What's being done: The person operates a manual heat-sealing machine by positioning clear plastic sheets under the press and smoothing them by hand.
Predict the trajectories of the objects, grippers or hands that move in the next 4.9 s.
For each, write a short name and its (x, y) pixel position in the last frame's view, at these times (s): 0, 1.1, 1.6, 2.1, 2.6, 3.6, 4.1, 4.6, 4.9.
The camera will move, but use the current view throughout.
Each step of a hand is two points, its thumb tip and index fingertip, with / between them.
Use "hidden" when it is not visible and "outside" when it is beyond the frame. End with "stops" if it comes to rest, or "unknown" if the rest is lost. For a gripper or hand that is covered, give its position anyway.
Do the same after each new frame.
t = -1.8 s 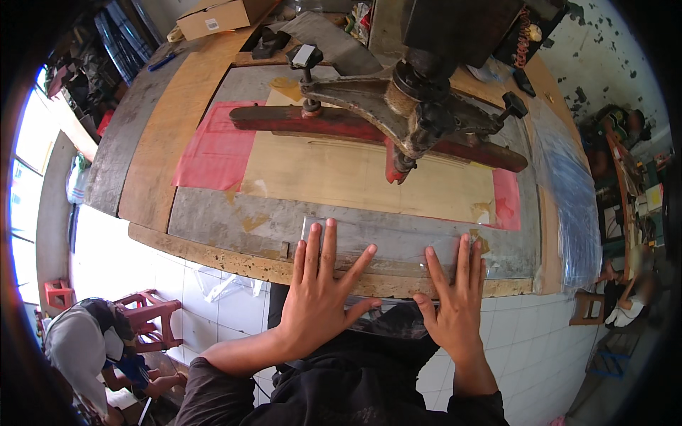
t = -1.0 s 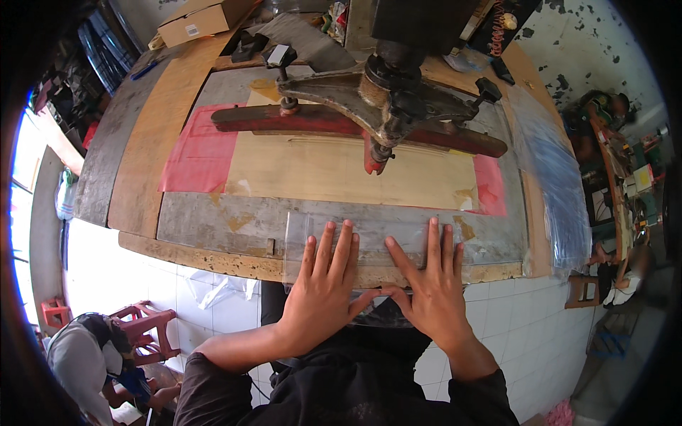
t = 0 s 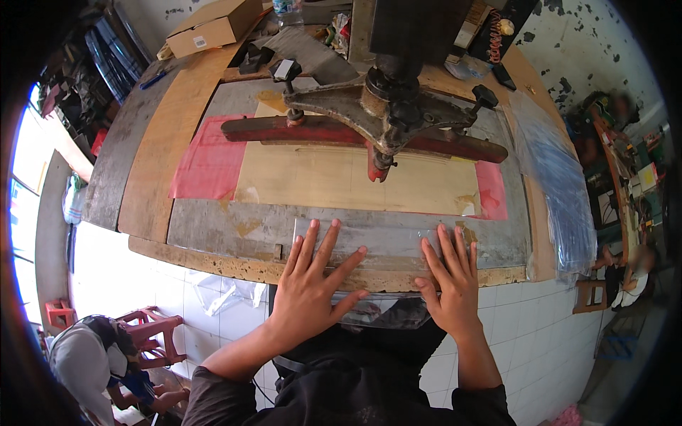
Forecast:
left hand: (361, 292)/(360, 249) (371, 286)/(352, 243) (380, 280)/(357, 227) (380, 280)/(357, 225) (379, 279)/(357, 225) (380, 279)/(357, 225) (380, 280)/(357, 225) (365, 273)/(357, 225) (361, 273)/(355, 225)
right hand: (413, 280)/(424, 242) (422, 273)/(446, 230) (410, 258)/(432, 220) stops

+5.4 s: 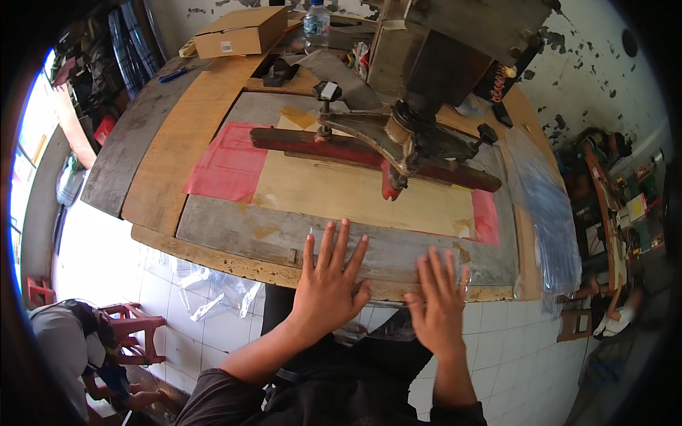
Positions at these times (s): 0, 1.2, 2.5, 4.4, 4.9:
clear plastic pouch: (384, 281) (380, 289) (397, 339) (372, 318) (375, 325)
left hand: (363, 284)/(362, 239) (355, 282)/(358, 238) (398, 337)/(403, 304) (368, 316)/(367, 296) (358, 309)/(364, 295)
right hand: (406, 294)/(427, 258) (423, 290)/(439, 265) (419, 336)/(435, 308) (400, 345)/(412, 314) (439, 330)/(445, 320)

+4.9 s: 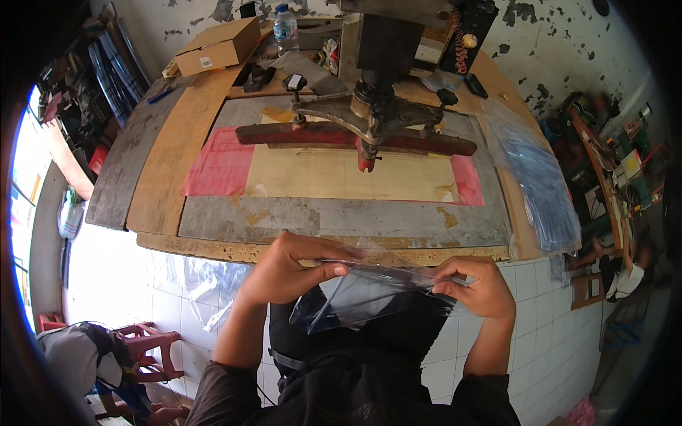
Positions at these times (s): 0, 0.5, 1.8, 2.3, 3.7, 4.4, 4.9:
clear plastic pouch: (368, 290) (365, 285) (378, 285) (364, 269) (420, 320) (408, 308) (362, 275)
left hand: (347, 272)/(352, 260) (325, 253)/(329, 237) (380, 280)/(379, 252) (277, 219)/(289, 219) (394, 335)/(412, 281) (377, 320)/(377, 296) (309, 224)/(315, 227)
right hand: (433, 290)/(438, 281) (443, 279)/(445, 268) (388, 290)/(390, 263) (475, 308)/(478, 293) (389, 352)/(373, 303) (400, 322)/(363, 286) (503, 310)/(498, 304)

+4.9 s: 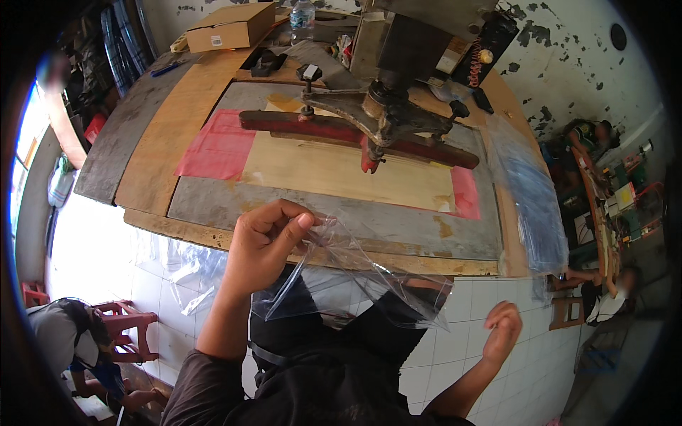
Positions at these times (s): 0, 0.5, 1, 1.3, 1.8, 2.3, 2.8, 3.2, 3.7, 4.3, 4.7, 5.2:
clear plastic pouch: (357, 277) (359, 277) (370, 279) (372, 280) (372, 280) (372, 278) (366, 259) (357, 267) (357, 268) (359, 267) (359, 270) (350, 285)
left hand: (309, 220)/(314, 224) (301, 221)/(305, 225) (326, 232)/(331, 227) (321, 228)/(325, 214) (331, 223)/(330, 207) (367, 275)/(355, 213) (290, 216)/(286, 203) (297, 212)/(293, 191) (310, 236)/(324, 214) (312, 240)/(321, 213) (320, 256)/(323, 226) (387, 279)/(386, 260)
right hand: (488, 324)/(483, 318) (428, 280)/(430, 266) (443, 260)/(445, 254) (445, 256)/(445, 248) (436, 239)/(439, 227) (397, 249)/(402, 235) (431, 231)/(440, 224) (419, 242)/(431, 239) (417, 250)/(416, 226) (413, 250)/(414, 225) (412, 255)/(420, 237) (396, 292)/(409, 287)

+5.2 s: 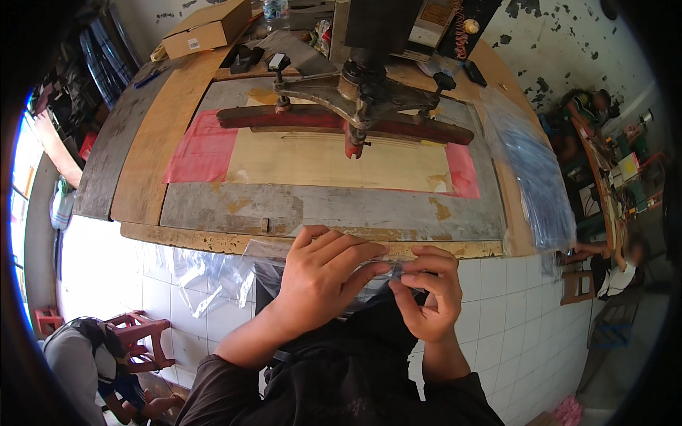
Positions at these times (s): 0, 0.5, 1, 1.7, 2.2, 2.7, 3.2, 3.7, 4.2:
clear plastic pouch: (341, 279) (339, 283) (320, 234) (322, 234) (387, 292) (410, 307) (407, 310) (407, 309) (393, 300)
left hand: (380, 270)/(377, 250) (372, 271)/(377, 255) (224, 180)/(232, 173) (208, 192)/(218, 178) (338, 259)/(339, 240) (386, 304)/(386, 272) (386, 306)/(395, 263) (388, 314)/(392, 271) (371, 275)/(374, 260)
right hand: (392, 282)/(404, 278) (390, 281)/(400, 277) (442, 292)/(436, 276) (448, 295)/(438, 273) (368, 316)/(355, 277) (354, 302)/(356, 277) (354, 309)/(366, 280) (358, 312)/(358, 281) (390, 322)/(357, 296)

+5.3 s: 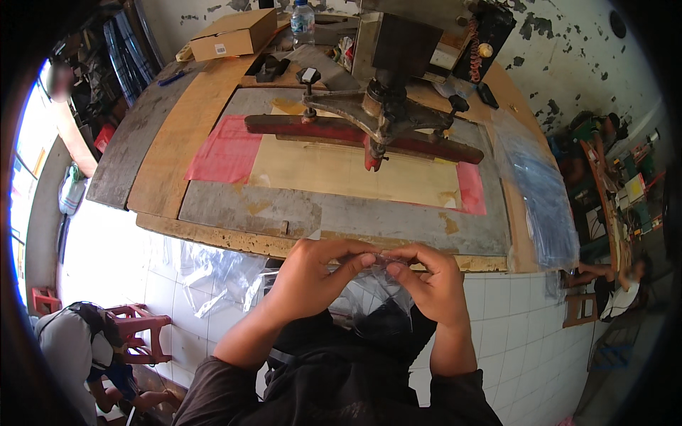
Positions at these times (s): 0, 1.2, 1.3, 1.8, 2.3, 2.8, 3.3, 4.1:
clear plastic pouch: (362, 293) (373, 269) (372, 269) (366, 261) (366, 267) (369, 264) (386, 270) (378, 267)
left hand: (369, 260)/(372, 252) (320, 209)/(332, 195) (321, 211)/(336, 198) (343, 234)/(335, 188) (337, 244)/(329, 196) (334, 248)/(324, 200) (332, 253)/(322, 215) (329, 211)/(324, 192)
right hand: (386, 271)/(386, 252) (440, 209)/(443, 198) (437, 216)/(434, 204) (412, 257)/(423, 206) (414, 274)/(436, 218) (423, 303)/(423, 282) (471, 289)/(470, 286) (458, 231)/(461, 213)

